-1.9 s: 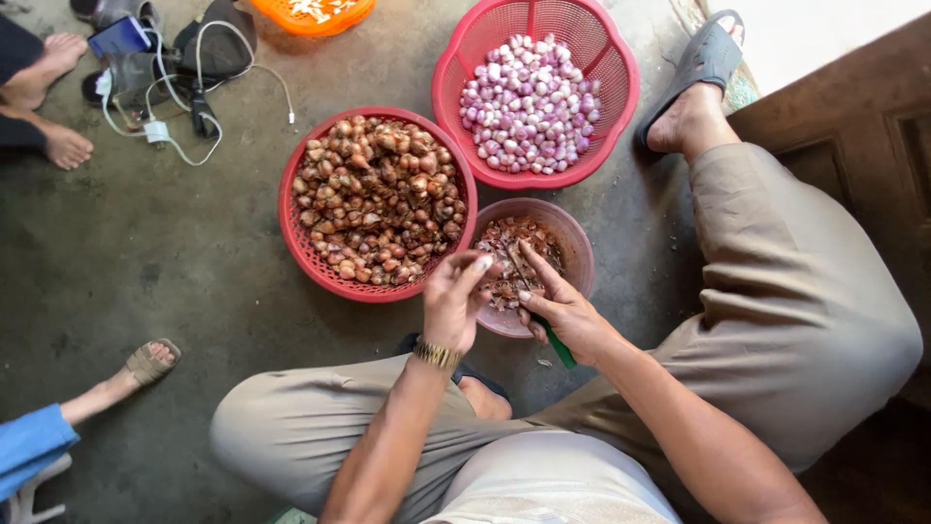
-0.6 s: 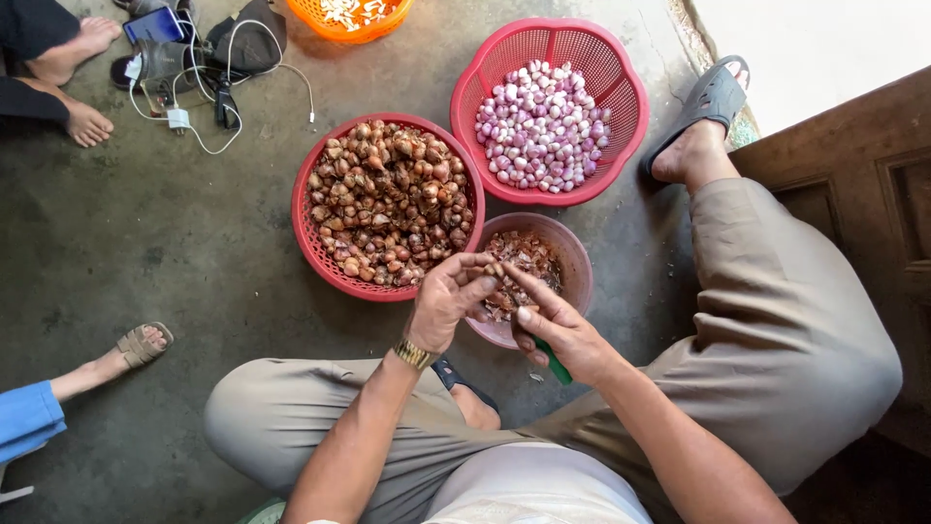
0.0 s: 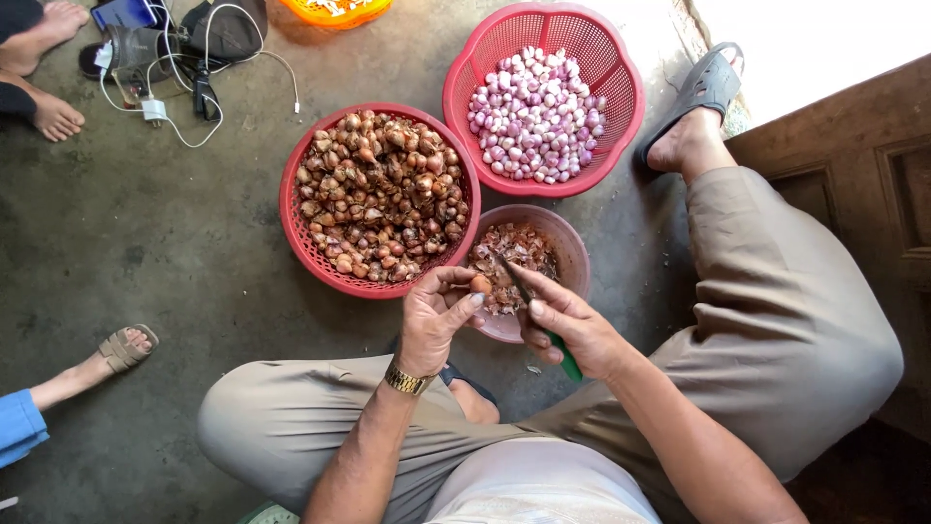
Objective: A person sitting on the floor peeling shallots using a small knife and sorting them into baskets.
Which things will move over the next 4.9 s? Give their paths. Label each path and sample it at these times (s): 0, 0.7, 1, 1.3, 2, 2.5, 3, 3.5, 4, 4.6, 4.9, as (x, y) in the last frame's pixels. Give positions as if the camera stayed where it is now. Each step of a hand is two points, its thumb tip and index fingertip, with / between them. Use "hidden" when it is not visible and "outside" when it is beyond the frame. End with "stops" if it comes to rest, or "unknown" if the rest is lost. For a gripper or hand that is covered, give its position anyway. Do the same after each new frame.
round shallot: (480, 285) (485, 287) (487, 290) (494, 299) (491, 294) (487, 287) (487, 292) (486, 286) (487, 287) (496, 292) (483, 281)
left hand: (479, 296)/(472, 276) (489, 303)/(477, 274) (492, 308)/(478, 283) (508, 313)/(493, 294) (495, 305)/(489, 280) (487, 294)/(477, 277) (488, 303)/(476, 289) (489, 292)/(477, 277) (491, 295)/(476, 281) (502, 299)/(487, 288) (474, 287)/(471, 273)
right hand: (536, 306)/(515, 264) (524, 339)/(502, 285) (522, 336)/(501, 281) (519, 327)/(500, 287) (525, 321)/(507, 288) (524, 325)/(504, 270) (519, 330)/(500, 277) (528, 315)/(510, 268) (526, 326)/(504, 273) (524, 312)/(508, 283) (532, 304)/(516, 271)

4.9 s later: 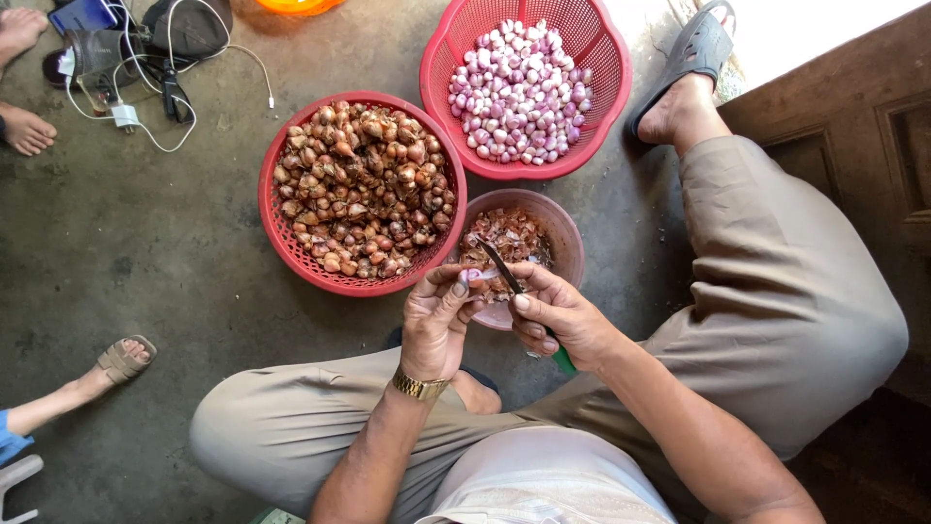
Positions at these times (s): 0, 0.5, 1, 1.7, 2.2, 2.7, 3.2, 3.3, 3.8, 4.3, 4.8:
left hand: (461, 284)/(457, 270) (485, 296)/(466, 289) (466, 289)/(463, 274) (469, 290)/(467, 274) (480, 293)/(472, 283) (481, 295)/(472, 284) (482, 299)/(471, 287) (478, 297)/(470, 287) (469, 291)/(467, 281) (476, 292)/(465, 280) (480, 294)/(472, 283)
right hand: (521, 299)/(502, 266) (516, 316)/(490, 262) (525, 308)/(503, 255) (525, 309)/(501, 258) (516, 305)/(496, 262) (523, 309)/(497, 266) (515, 319)/(488, 277) (518, 312)/(490, 275) (525, 306)/(505, 266) (514, 324)/(489, 268) (515, 313)/(491, 272)

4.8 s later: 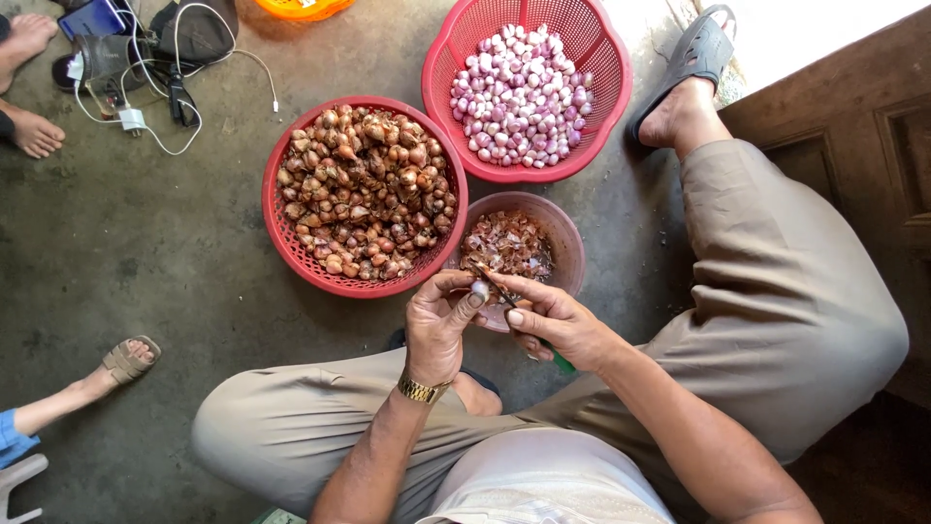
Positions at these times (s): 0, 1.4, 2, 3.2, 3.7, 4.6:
small knife with green handle: (524, 316) (547, 267) (542, 287) (516, 325) (523, 305) (514, 319)
small shallot: hidden (500, 277) (511, 300) (477, 294) stops
copper-skinned shallot: hidden (488, 281) (479, 302) (447, 309) (448, 302) (439, 304)
left hand: (479, 296)/(471, 285) (497, 280)/(492, 266) (513, 314)/(511, 288) (491, 310)/(476, 297) (476, 298)/(475, 285) (480, 298)/(467, 284)
right hand: (514, 315)/(490, 274) (499, 301)/(533, 215) (520, 295)/(515, 242) (510, 339)/(488, 286) (518, 309)/(502, 270) (512, 327)/(488, 280)

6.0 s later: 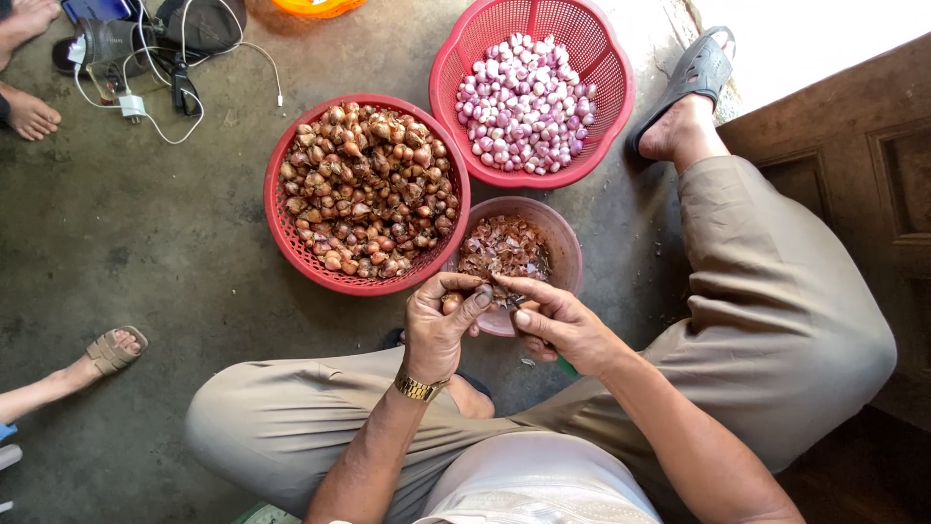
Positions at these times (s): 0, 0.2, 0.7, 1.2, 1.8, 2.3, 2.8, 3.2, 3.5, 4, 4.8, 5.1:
small knife with green handle: (527, 319) (529, 321) (525, 317) (526, 304) (531, 316) (524, 320) (524, 322) (529, 314) (526, 321) (531, 308) (531, 318) (540, 301)
left hand: (486, 296)/(476, 287) (487, 291)/(477, 283) (488, 295)/(479, 286) (483, 291)/(481, 271) (477, 288)/(472, 270) (486, 301)/(475, 294) (489, 298)/(477, 291) (486, 298)/(481, 289) (479, 297)/(476, 284) (479, 300)/(475, 287) (486, 300)/(473, 290) (483, 276)/(480, 266)
right hand: (524, 318)/(499, 281) (525, 318)/(502, 276) (521, 316)/(497, 280) (524, 303)/(506, 265) (523, 304)/(505, 257) (515, 325)/(494, 280) (514, 333)/(494, 282) (525, 313)/(503, 274) (520, 322)/(495, 280) (527, 306)/(510, 265) (518, 312)/(501, 271) (529, 289)/(519, 242)

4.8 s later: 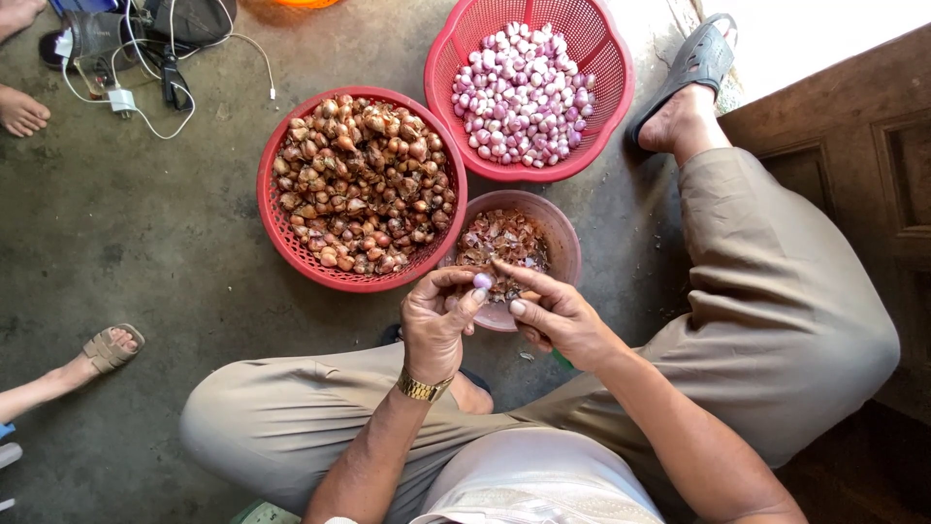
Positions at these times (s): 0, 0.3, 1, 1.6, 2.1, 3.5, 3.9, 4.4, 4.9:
small knife with green handle: (529, 310) (538, 292) (535, 290) (516, 313) (518, 309) (520, 312) (523, 305) (541, 308) (522, 312)
copper-skinned shallot: hidden hidden (477, 243) (478, 275) (480, 284) (476, 286) (480, 283) stops
left hand: (483, 291)/(470, 282) (480, 267)/(477, 257) (470, 242)/(471, 219) (480, 287)/(470, 262) (489, 296)/(476, 277) (491, 294)/(473, 281) (478, 284)/(475, 271) (469, 288)/(469, 271) (479, 290)/(465, 273)
right hand: (516, 304)/(498, 262) (527, 280)/(516, 232) (530, 277)/(512, 242) (510, 322)/(491, 268) (515, 317)/(495, 271) (509, 315)/(489, 274) (522, 303)/(508, 275) (526, 283)/(516, 256) (510, 322)/(487, 268)

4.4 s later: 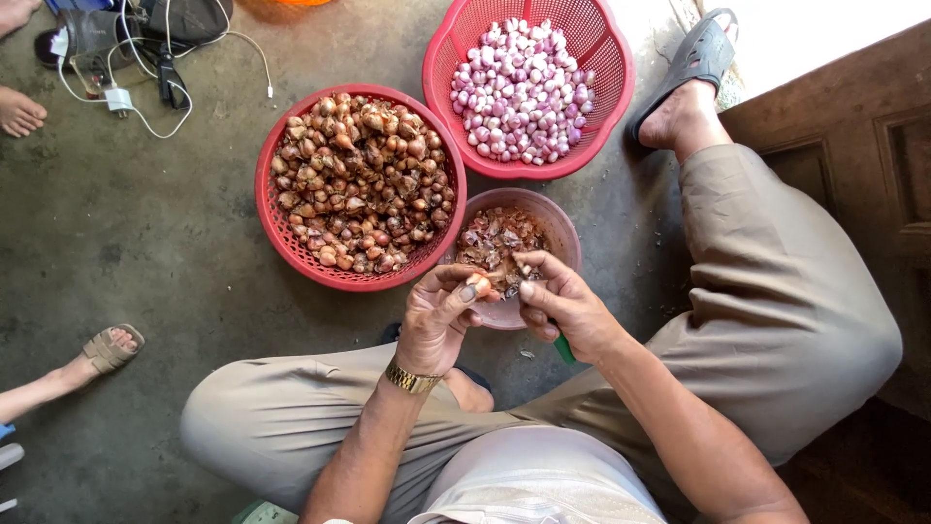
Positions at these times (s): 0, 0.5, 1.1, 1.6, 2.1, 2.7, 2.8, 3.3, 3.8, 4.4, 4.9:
small knife with green handle: (543, 309) (523, 313) (524, 310) (525, 315) (513, 309) (527, 306) (529, 313) (524, 315) (517, 308) (527, 312) (518, 310)
left hand: (470, 289)/(470, 272) (480, 291)/(466, 274) (477, 284)/(463, 272) (473, 285)/(461, 273) (487, 292)/(464, 286) (469, 281)/(455, 266) (472, 282)/(454, 271) (490, 293)/(468, 280) (489, 294)/(468, 280) (479, 285)/(469, 260) (480, 289)/(464, 268)
right hand: (527, 284)/(517, 257) (511, 324)/(489, 269) (520, 308)/(497, 270) (514, 313)/(492, 265) (508, 316)/(491, 273) (514, 305)/(499, 247) (510, 316)/(498, 247) (513, 309)/(495, 263) (507, 315)/(490, 270) (515, 306)/(496, 255) (510, 314)/(489, 273)

